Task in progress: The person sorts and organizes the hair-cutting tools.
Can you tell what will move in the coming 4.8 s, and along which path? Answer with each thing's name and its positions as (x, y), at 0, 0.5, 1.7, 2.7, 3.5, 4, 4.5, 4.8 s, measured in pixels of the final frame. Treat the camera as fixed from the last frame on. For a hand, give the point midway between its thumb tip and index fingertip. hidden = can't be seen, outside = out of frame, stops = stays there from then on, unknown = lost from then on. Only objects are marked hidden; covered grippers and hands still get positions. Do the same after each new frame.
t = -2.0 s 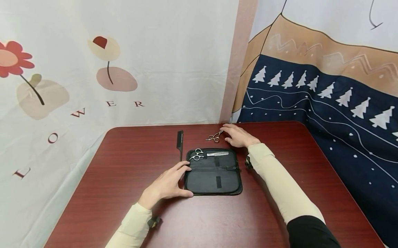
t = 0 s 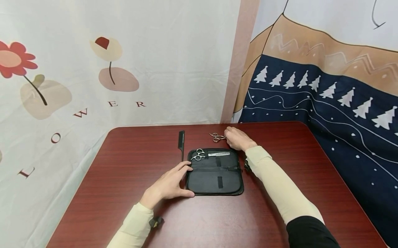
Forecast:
silver hair-cutting scissors: (223, 138) (226, 139) (224, 147) (223, 149) (224, 149) (223, 149) (222, 150) (220, 151)
left hand: (188, 183) (188, 183) (188, 183) (188, 183) (195, 169) (209, 154) (212, 155) (213, 155)
right hand: (222, 139) (225, 139) (225, 147) (224, 148) (225, 147) (223, 148) (220, 151) (219, 154)

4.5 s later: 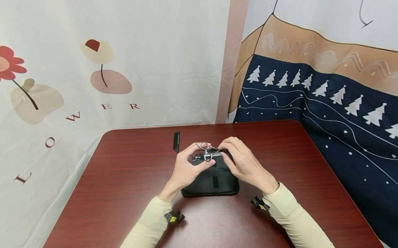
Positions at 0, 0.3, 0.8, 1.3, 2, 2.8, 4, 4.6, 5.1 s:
silver hair-cutting scissors: (215, 151) (214, 152) (210, 153) (205, 150) (201, 149) (190, 143) (189, 156) (193, 160) (199, 164)
left hand: (206, 155) (206, 156) (206, 154) (202, 151) (198, 149) (185, 144) (186, 160) (189, 164) (193, 168)
right hand: (214, 152) (213, 154) (210, 157) (213, 154) (214, 153) (223, 144) (223, 144) (209, 157) (205, 163)

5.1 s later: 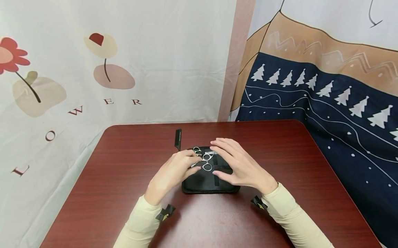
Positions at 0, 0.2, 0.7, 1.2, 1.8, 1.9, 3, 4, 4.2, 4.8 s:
silver hair-cutting scissors: (201, 162) (202, 164) (204, 165) (205, 166) (205, 167) (205, 167) (209, 159) (217, 153) (217, 153) (218, 156)
left hand: (195, 166) (196, 168) (199, 170) (199, 170) (200, 171) (200, 172) (200, 158) (193, 148) (196, 150) (198, 154)
right hand: (207, 161) (205, 163) (203, 168) (203, 168) (202, 168) (202, 169) (210, 159) (221, 155) (221, 158) (222, 162)

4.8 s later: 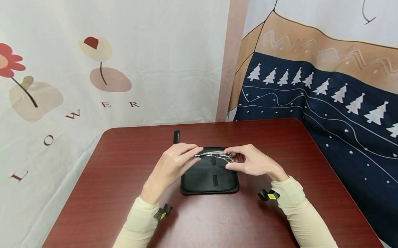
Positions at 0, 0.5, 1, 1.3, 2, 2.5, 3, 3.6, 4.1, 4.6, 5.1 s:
left hand: (195, 155) (194, 158) (193, 156) (190, 154) (188, 155) (186, 153) (186, 153) (187, 153) stops
right hand: (219, 162) (219, 163) (217, 163) (215, 161) (213, 155) (213, 152) (211, 153) (208, 154) (210, 153) stops

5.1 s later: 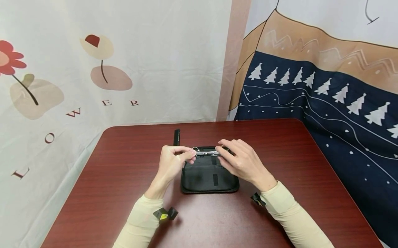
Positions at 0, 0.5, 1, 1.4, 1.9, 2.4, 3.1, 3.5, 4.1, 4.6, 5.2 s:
silver hair-cutting scissors: (210, 153) (210, 153) (209, 152) (209, 151) (211, 149) (221, 143) (238, 148) (241, 153) (241, 159) (239, 160) (233, 160)
left hand: (190, 153) (190, 153) (193, 150) (194, 146) (192, 144) (185, 155) (186, 173) (186, 177) (184, 181) stops
right hand: (213, 152) (213, 152) (214, 150) (214, 150) (216, 148) (225, 144) (240, 150) (243, 155) (241, 161) (238, 162) (231, 161)

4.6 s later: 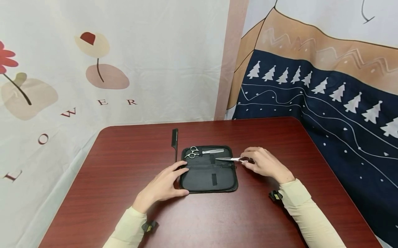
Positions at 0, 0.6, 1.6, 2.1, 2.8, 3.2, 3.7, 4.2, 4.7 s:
silver hair-cutting scissors: (238, 159) (232, 159) (220, 159) (219, 159) (212, 159) (212, 159) (210, 159) stops
right hand: (237, 161) (230, 160) (220, 159) (218, 159) (212, 159) stops

